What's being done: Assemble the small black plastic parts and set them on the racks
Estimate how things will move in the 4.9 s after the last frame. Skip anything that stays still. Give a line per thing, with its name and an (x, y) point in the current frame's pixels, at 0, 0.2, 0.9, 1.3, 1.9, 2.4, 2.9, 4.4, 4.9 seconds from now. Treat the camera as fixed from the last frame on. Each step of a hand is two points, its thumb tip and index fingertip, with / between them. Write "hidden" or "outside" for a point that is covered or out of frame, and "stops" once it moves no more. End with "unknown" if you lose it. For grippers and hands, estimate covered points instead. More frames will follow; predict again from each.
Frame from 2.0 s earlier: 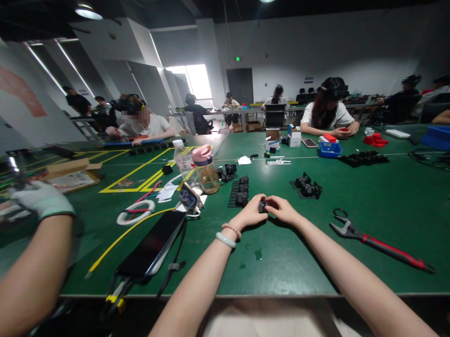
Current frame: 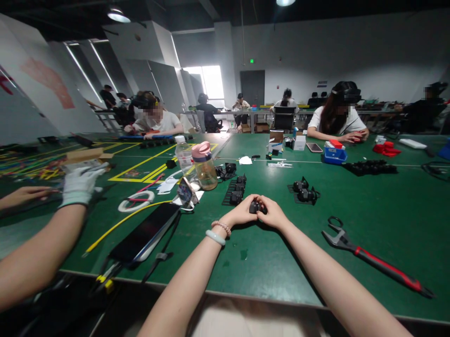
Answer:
small black plastic part: (255, 207) (255, 207) (256, 206) (257, 206) (258, 206) (258, 206) (257, 205) (261, 199) (261, 197)
left hand: (258, 216)/(263, 198) (258, 217)/(263, 197) (261, 217)/(263, 201) (260, 217)/(263, 200) (259, 216)/(263, 201) (260, 216)/(263, 200) (259, 214)/(263, 200) (264, 206)/(265, 193) (262, 203)/(264, 188)
right hand: (260, 213)/(257, 204) (260, 213)/(257, 204) (262, 212)/(259, 205) (262, 212)/(260, 205) (263, 213)/(259, 204) (263, 213)/(259, 204) (262, 211)/(259, 202) (266, 203)/(262, 196) (266, 203)/(262, 192)

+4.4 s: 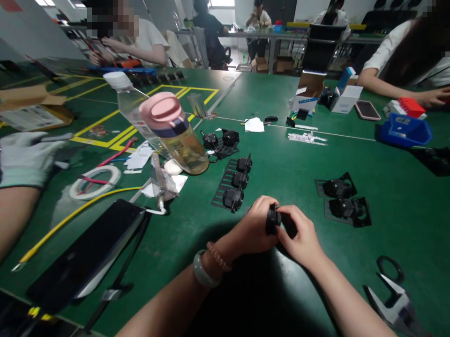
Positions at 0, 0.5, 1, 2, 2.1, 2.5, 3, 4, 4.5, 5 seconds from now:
small black plastic part: (274, 220) (274, 217) (272, 214) (276, 232) (275, 235) (271, 240) (269, 244) stops
left hand: (277, 235)/(282, 211) (275, 231)/(281, 202) (272, 228)/(279, 198) (280, 251)/(284, 225) (279, 253)/(284, 227) (275, 257)/(280, 230) (270, 260)/(276, 234) stops
right hand: (280, 230)/(276, 216) (282, 229)/(277, 208) (279, 228)/(275, 209) (282, 245)/(279, 227) (282, 246)/(278, 227) (279, 254)/(275, 234) (277, 258)/(273, 242) (272, 256)/(270, 237) stops

